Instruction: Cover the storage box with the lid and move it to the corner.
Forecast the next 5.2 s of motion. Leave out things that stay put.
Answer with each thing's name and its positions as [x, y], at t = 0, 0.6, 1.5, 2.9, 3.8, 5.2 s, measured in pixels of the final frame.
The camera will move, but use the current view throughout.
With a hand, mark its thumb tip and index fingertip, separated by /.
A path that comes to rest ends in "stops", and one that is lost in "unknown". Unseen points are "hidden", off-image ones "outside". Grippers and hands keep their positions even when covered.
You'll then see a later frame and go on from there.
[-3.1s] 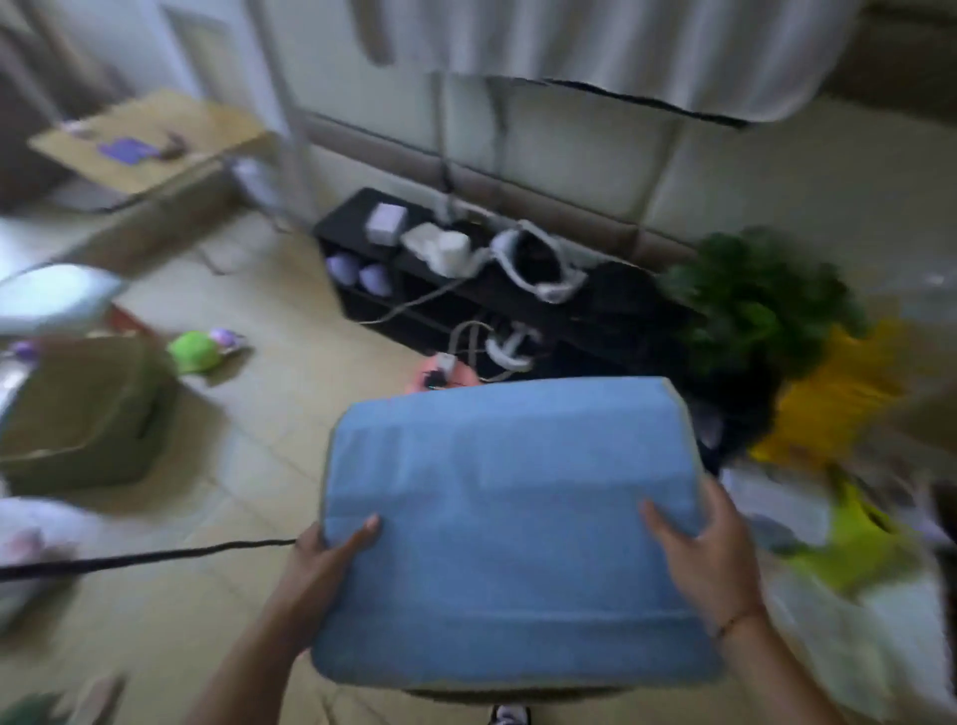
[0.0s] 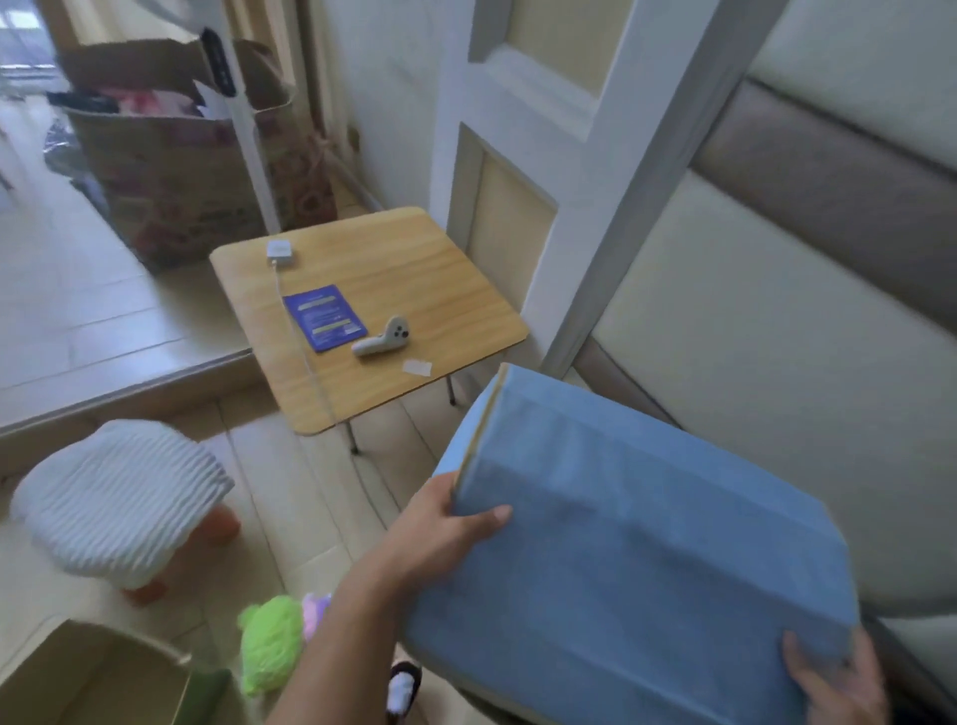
storage box with blue lid: [636, 561] [530, 422] [535, 468] [528, 473] [517, 488] [524, 476]
left hand: [509, 511]/[523, 499] [474, 381]/[473, 382] [510, 423]/[500, 383] [470, 507]/[466, 452] [458, 490]/[459, 480] [495, 522]/[521, 484]
right hand: [776, 653]/[803, 629] [613, 467]/[635, 459] [557, 519]/[615, 525] [514, 544]/[512, 512] [522, 572]/[521, 580] [499, 529]/[533, 493]

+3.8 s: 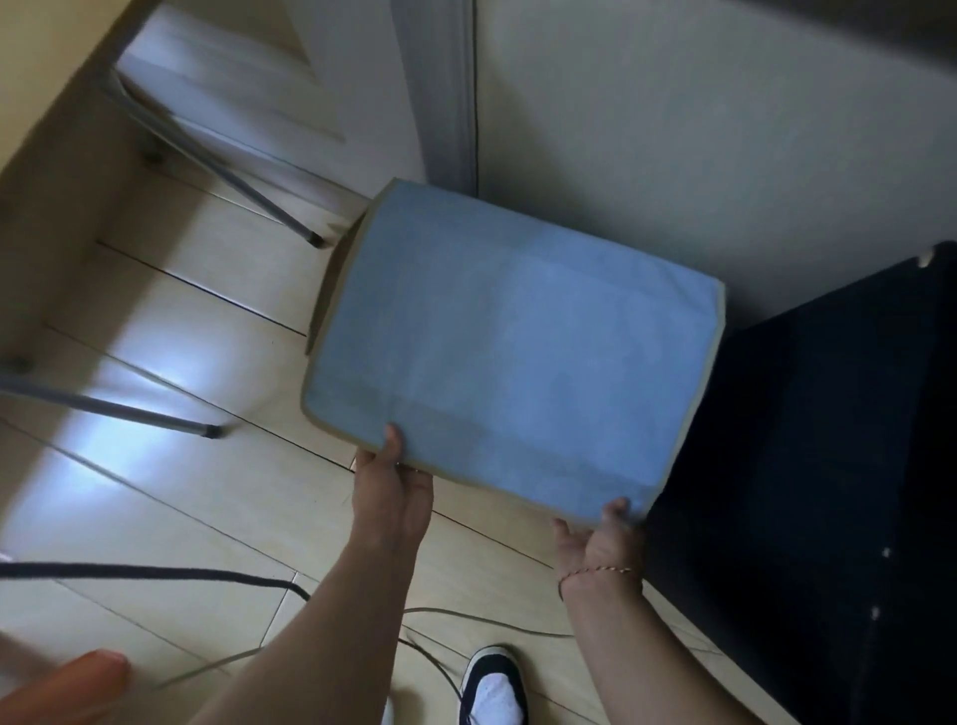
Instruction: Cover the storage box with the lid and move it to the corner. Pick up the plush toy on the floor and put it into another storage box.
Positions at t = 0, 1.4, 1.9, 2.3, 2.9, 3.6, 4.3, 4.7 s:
storage box with blue lid: [516, 347] [518, 315] [489, 326] [489, 326] [489, 326] [489, 326] hidden hidden
left hand: [402, 426]/[392, 402] [510, 437]/[519, 330] [460, 531]/[381, 393] outside unknown
right hand: [611, 489]/[610, 490] [526, 445]/[556, 342] [505, 518]/[543, 374] unknown

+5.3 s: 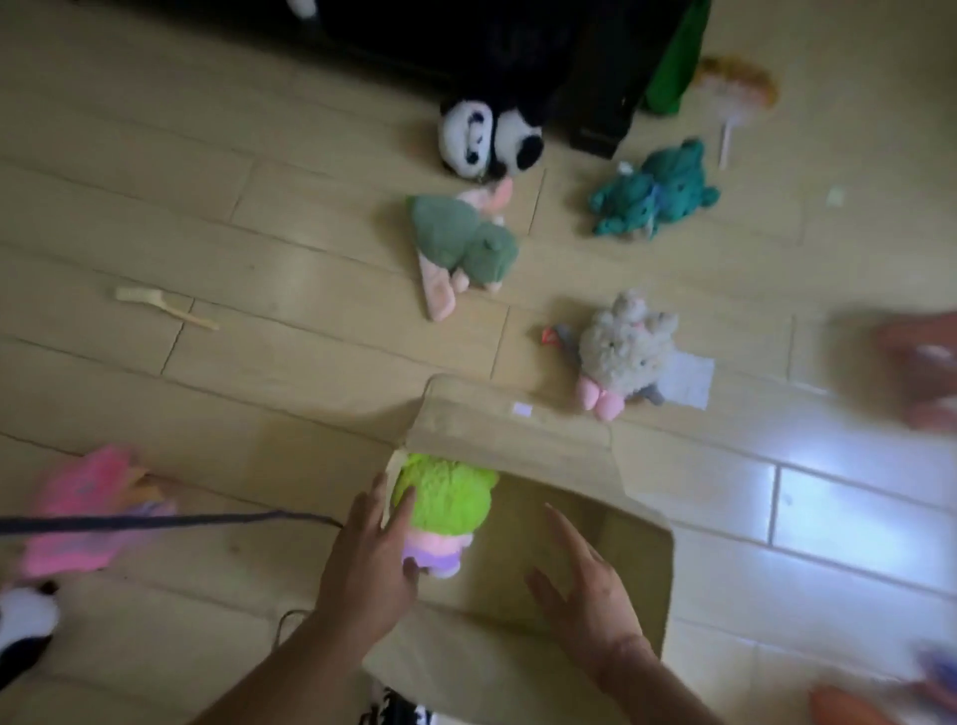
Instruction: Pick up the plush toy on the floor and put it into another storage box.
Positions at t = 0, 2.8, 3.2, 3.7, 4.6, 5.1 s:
open green fabric storage box: [523, 561] [499, 539] [367, 404] [267, 258] [222, 245] [222, 245]
sage green rabbit plush: [464, 242] [464, 242] [464, 242] [464, 242] [464, 242] [444, 224]
left hand: [408, 577]/[409, 497] [301, 537]/[297, 526] [15, 443]/[37, 447] outside [291, 234]/[296, 190] [441, 232]/[407, 235]
right hand: [526, 582]/[541, 511] [571, 493]/[561, 455] [379, 262]/[375, 227] [216, 41]/[204, 6] [407, 214]/[423, 188] [458, 276]/[466, 220]

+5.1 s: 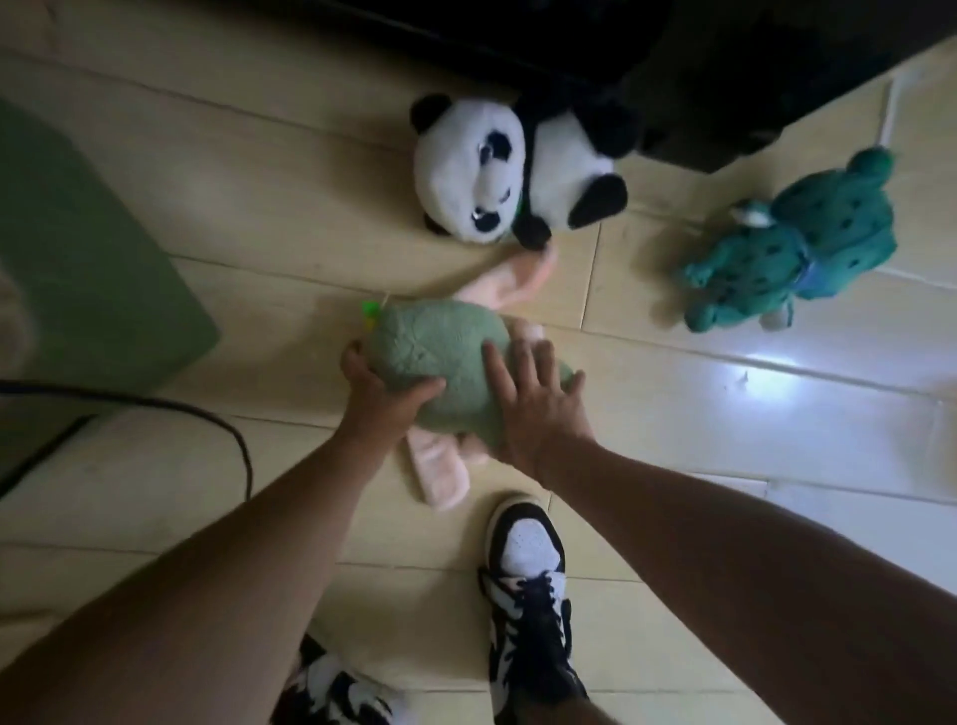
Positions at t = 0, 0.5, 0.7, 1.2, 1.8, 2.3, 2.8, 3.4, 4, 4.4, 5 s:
sage green rabbit plush: [456, 371] [209, 420] outside outside outside outside outside outside outside outside outside
teal spotted frog plush: [796, 247] [796, 247] [796, 247] [796, 247] [796, 247] [822, 232] [800, 259] hidden hidden hidden outside
left hand: [453, 393]/[380, 355] outside unknown

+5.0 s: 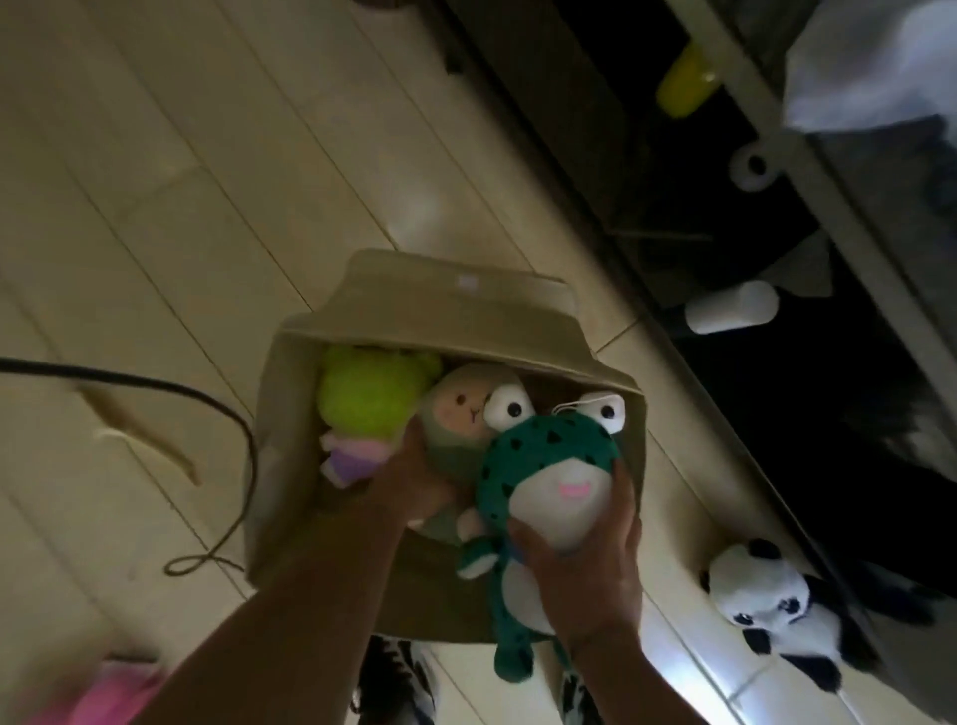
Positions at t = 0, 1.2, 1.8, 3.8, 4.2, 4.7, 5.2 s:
sage green rabbit plush: [456, 441] [390, 434] [390, 434] hidden hidden hidden hidden
teal spotted frog plush: [550, 516] [525, 485] [525, 485] [525, 485] hidden hidden hidden
panda plush: [783, 610] [783, 610] [762, 592] [328, 441] [333, 408] [333, 408] hidden
left hand: [476, 474]/[423, 411] [690, 532]/[696, 458] [740, 664]/[764, 600] [18, 711]/outside unknown
right hand: [510, 529]/[623, 461] [698, 522]/[704, 488] [752, 615]/[792, 547] [186, 620]/[226, 475] unknown

